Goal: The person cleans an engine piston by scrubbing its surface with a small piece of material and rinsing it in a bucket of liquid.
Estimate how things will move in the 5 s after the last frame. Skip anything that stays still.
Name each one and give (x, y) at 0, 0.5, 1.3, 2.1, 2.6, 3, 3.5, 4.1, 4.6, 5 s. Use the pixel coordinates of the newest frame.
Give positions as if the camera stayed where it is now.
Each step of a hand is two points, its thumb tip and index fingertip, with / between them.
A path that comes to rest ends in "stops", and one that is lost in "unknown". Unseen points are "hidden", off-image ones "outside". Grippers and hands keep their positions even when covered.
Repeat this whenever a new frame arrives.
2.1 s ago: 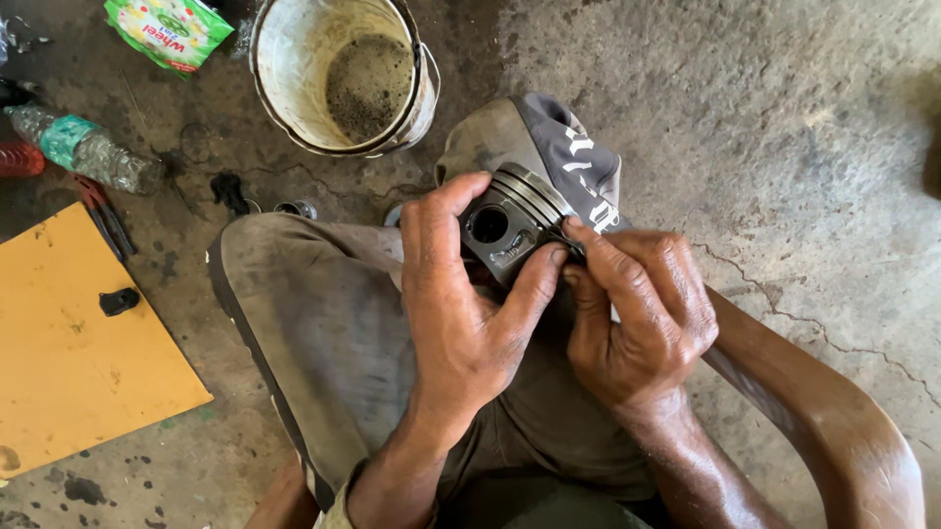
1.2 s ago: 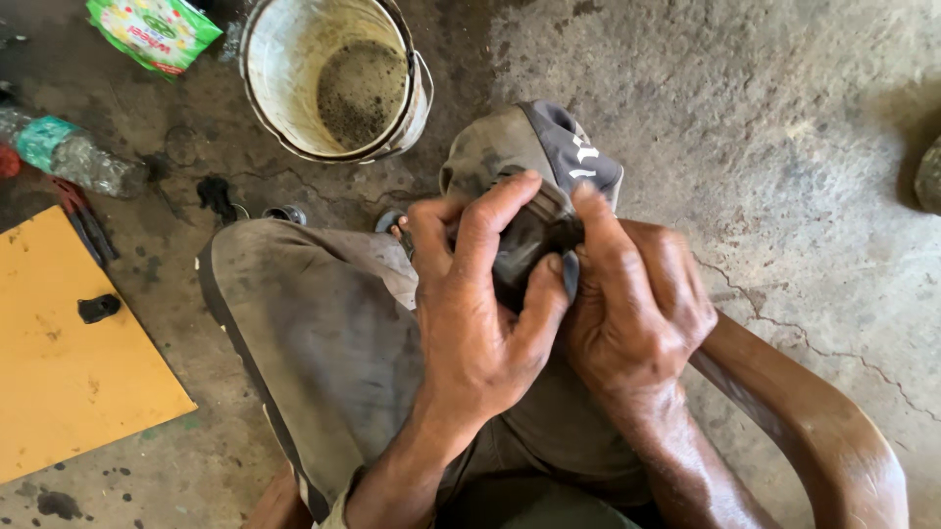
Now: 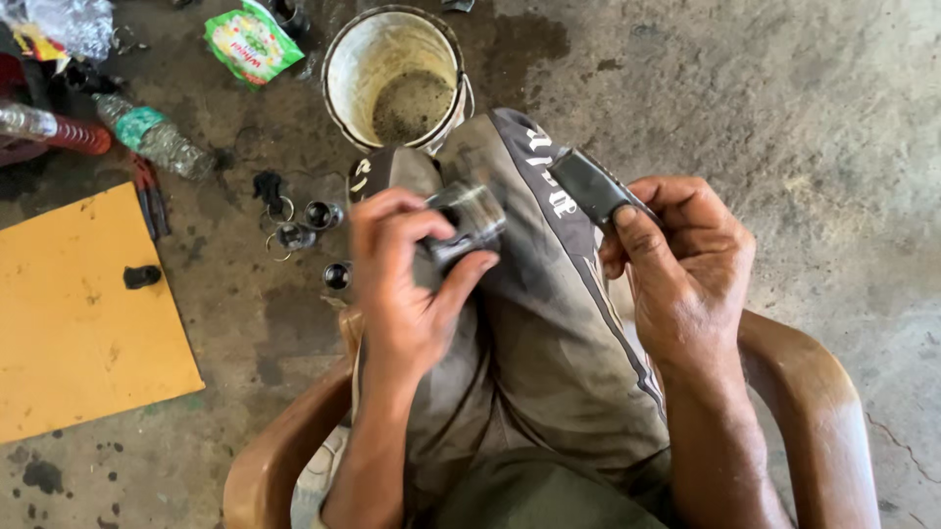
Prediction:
metal engine piston: (465, 223) (445, 348) stops
dark sandpaper piece: (595, 190) (495, 224) (472, 253) (504, 269) (491, 294) (510, 326) (506, 323) stops
thin grey blade with black marks: hidden hidden (524, 210) (555, 194) (518, 237) (518, 273) (509, 269) (498, 265) hidden hidden
left hand: (494, 259)/(444, 237) (483, 261)/(457, 213) (458, 230)/(435, 219) (477, 253)/(462, 238) (511, 325)/(478, 312) (520, 377)/(490, 363) (452, 376)/(460, 316) (492, 282)/(490, 269) (479, 282)/(476, 264) (489, 291)/(474, 266)
right hand: (625, 212)/(625, 203) (552, 241)/(554, 239) (577, 223)/(569, 202) (587, 224)/(581, 219) (558, 247)/(551, 246) (534, 283)/(521, 258) (530, 273)/(532, 269) (522, 265)/(522, 252) (531, 265)/(516, 262) (535, 290)/(509, 283)

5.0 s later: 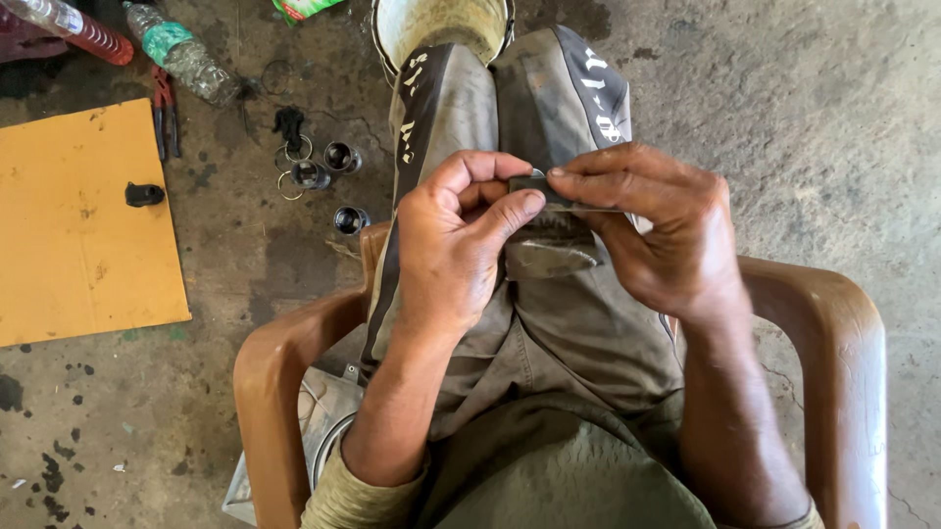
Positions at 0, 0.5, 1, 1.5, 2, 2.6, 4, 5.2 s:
metal engine piston: (530, 195) (530, 195) (530, 195) (530, 195) (530, 195) (530, 195) (605, 73) (587, 59)
dark sandpaper piece: (548, 220) (544, 222) (554, 223) (559, 229) (531, 216) (612, 177) (638, 144) (607, 114)
left hand: (537, 194)/(524, 169) (533, 181)/(528, 171) (541, 183)/(528, 183) (551, 204)/(552, 205) (525, 191)/(525, 215) (577, 221)/(558, 154) (598, 147)/(566, 48) (596, 155)/(574, 78)
right hand: (582, 197)/(561, 182) (570, 175)/(574, 175) (572, 180)/(581, 177) (577, 186)/(580, 191) (598, 213)/(555, 180) (598, 190)/(599, 187) (640, 142)/(651, 103) (613, 111)/(622, 87)

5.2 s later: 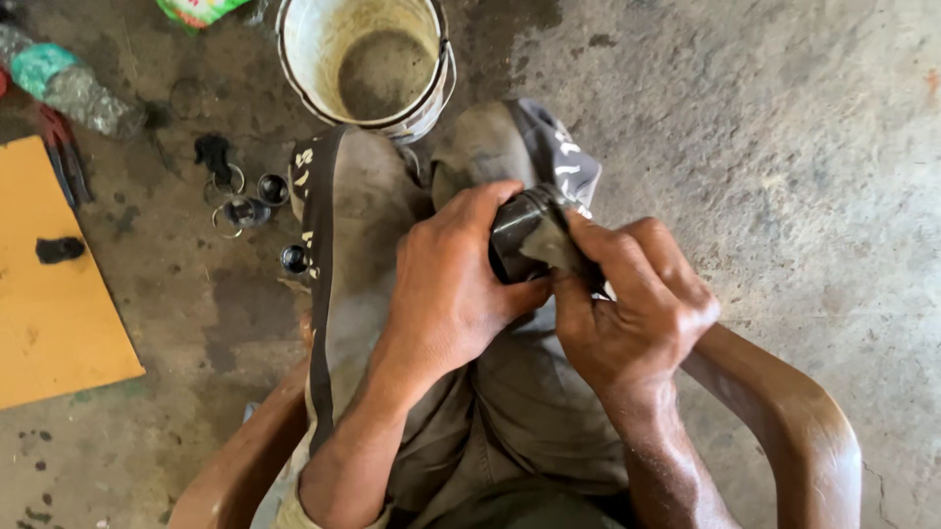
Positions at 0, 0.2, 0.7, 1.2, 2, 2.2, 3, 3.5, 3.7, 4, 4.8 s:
metal engine piston: (526, 232) (521, 222) (514, 220) (521, 217) (518, 243) (526, 233) (527, 260) (527, 267) (524, 279) (506, 267) (510, 263)
dark sandpaper piece: (559, 245) (570, 273) (558, 268) (561, 226) (537, 216) (565, 242) (558, 284) (561, 301) (535, 235) (533, 273) (523, 212)
left hand: (549, 280)/(518, 188) (555, 263)/(514, 184) (540, 270)/(497, 180) (553, 276)/(501, 180) (546, 274)/(494, 201) (551, 276)/(495, 191) (555, 306)/(499, 220) (556, 314)/(502, 233) (555, 301)/(505, 229) (536, 304)/(483, 222) (545, 303)/(496, 225)
right hand: (567, 237)/(575, 217) (572, 256)/(587, 242) (584, 256)/(601, 210) (593, 219)/(587, 162) (586, 227)/(561, 167) (594, 244)/(582, 188) (584, 276)/(586, 225) (593, 287)/(591, 234) (576, 250)/(547, 193) (556, 260)/(551, 200) (563, 216)/(544, 175)

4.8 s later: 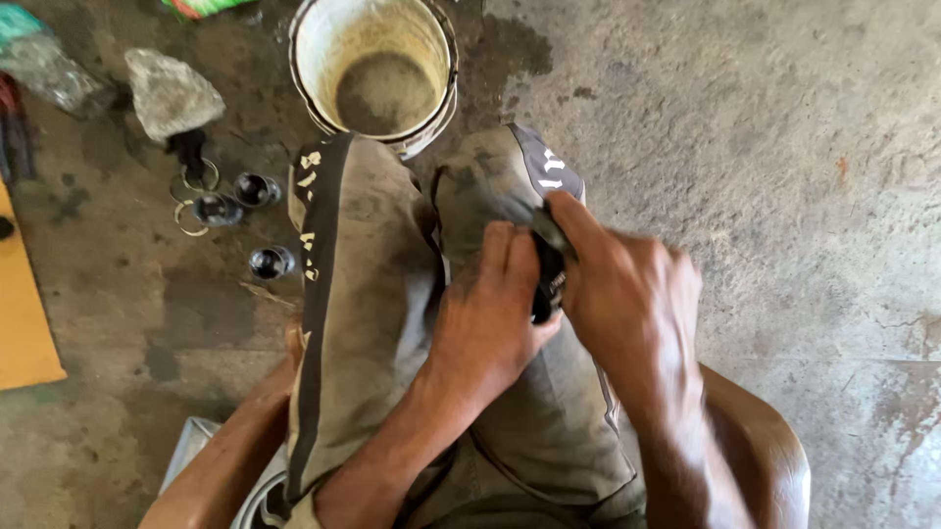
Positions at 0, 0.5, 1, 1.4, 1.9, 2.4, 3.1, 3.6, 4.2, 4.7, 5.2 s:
metal engine piston: (541, 272) (547, 266) (530, 218) (537, 230) (541, 225) (535, 220) (541, 238) (541, 245) (538, 223) (525, 215) (529, 220)
dark sandpaper piece: (547, 228) (568, 243) (543, 188) (560, 238) (568, 205) (572, 241) (573, 238) (549, 199) (552, 205) (546, 253) (526, 182)
left hand: (558, 314)/(524, 237) (567, 302)/(526, 238) (531, 252)/(509, 179) (553, 267)/(515, 203) (546, 259)/(506, 208) (560, 267)/(512, 213) (554, 270)/(511, 217) (542, 277)/(520, 216) (559, 261)/(510, 180) (541, 258)/(493, 183) (549, 261)/(506, 182)
right hand: (585, 235)/(569, 196) (607, 274)/(591, 212) (583, 216)/(575, 149) (589, 246)/(601, 192) (597, 213)/(585, 165) (601, 250)/(607, 195) (598, 244)/(600, 194) (579, 207)/(552, 166) (592, 248)/(584, 166) (588, 282)/(584, 204) (573, 196)/(553, 164)

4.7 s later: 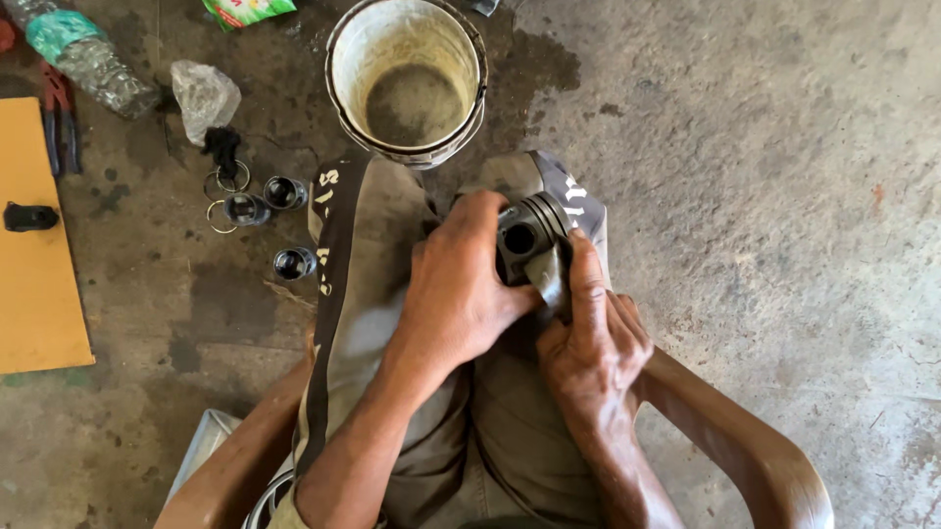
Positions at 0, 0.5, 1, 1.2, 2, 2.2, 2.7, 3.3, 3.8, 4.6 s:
metal engine piston: (529, 237) (533, 241) (553, 242) (540, 245) (514, 224) (523, 224) (535, 240) (518, 243) (525, 269) (508, 240)
dark sandpaper piece: (548, 276) (531, 204) (564, 214) (529, 199) (531, 266) (542, 251) (535, 207) (514, 212) (536, 295) (516, 226)
left hand: (543, 280)/(499, 204) (551, 282)/(512, 204) (544, 274)/(534, 206) (552, 280)/(525, 210) (525, 264)/(493, 184) (538, 270)/(500, 184) (548, 277)/(518, 205) (529, 293)/(508, 219) (537, 310)/(505, 237) (509, 272)/(496, 204)
right hand: (589, 306)/(588, 231) (577, 220)/(559, 187) (590, 232)/(578, 187) (562, 203)/(540, 176) (568, 305)/(568, 222) (581, 271)/(569, 196) (580, 223)/(565, 176) (553, 222)/(539, 181) (570, 335)/(578, 250) (552, 282)/(556, 194)

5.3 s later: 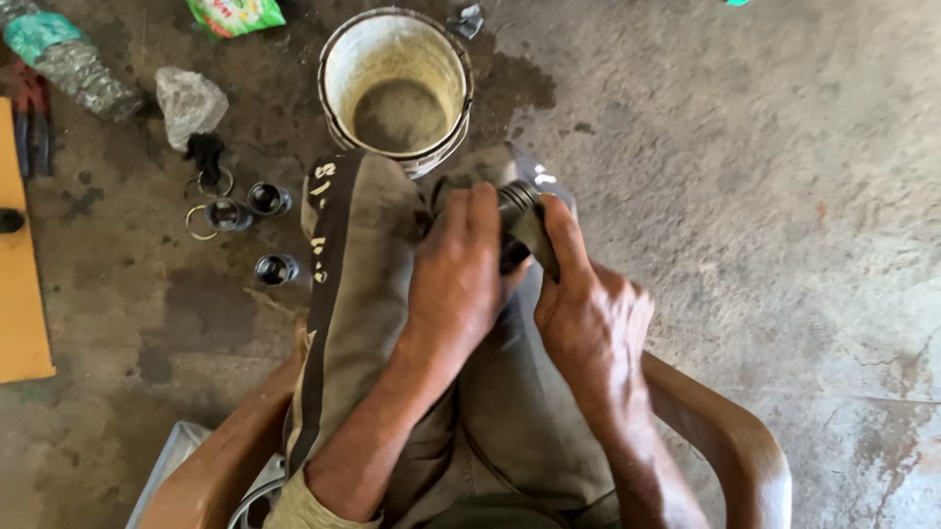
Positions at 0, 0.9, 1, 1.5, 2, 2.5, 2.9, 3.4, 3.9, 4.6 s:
metal engine piston: (515, 223) (496, 211) (509, 223) (531, 211) (481, 188) (545, 236) (520, 239) (534, 238) (569, 224) (535, 255)
dark sandpaper piece: (535, 235) (513, 225) (510, 198) (555, 129) (636, 146) (641, 183) (665, 194) (700, 233) (697, 269) (595, 218)
left hand: (528, 271)/(494, 203) (502, 248)/(470, 190) (503, 247)/(487, 188) (522, 241)/(513, 177) (536, 225)/(443, 138) (612, 244)/(478, 149) (618, 265)/(451, 153) (610, 281)/(486, 176) (596, 272)/(535, 188) (575, 286)/(535, 228)
right hand: (560, 247)/(559, 200) (547, 238)/(530, 172) (533, 200)/(522, 165) (571, 158)/(562, 139) (654, 160)/(619, 184) (653, 193)/(619, 195) (670, 202)/(645, 208) (697, 245)/(678, 228) (697, 270)/(707, 253) (604, 246)/(620, 208)

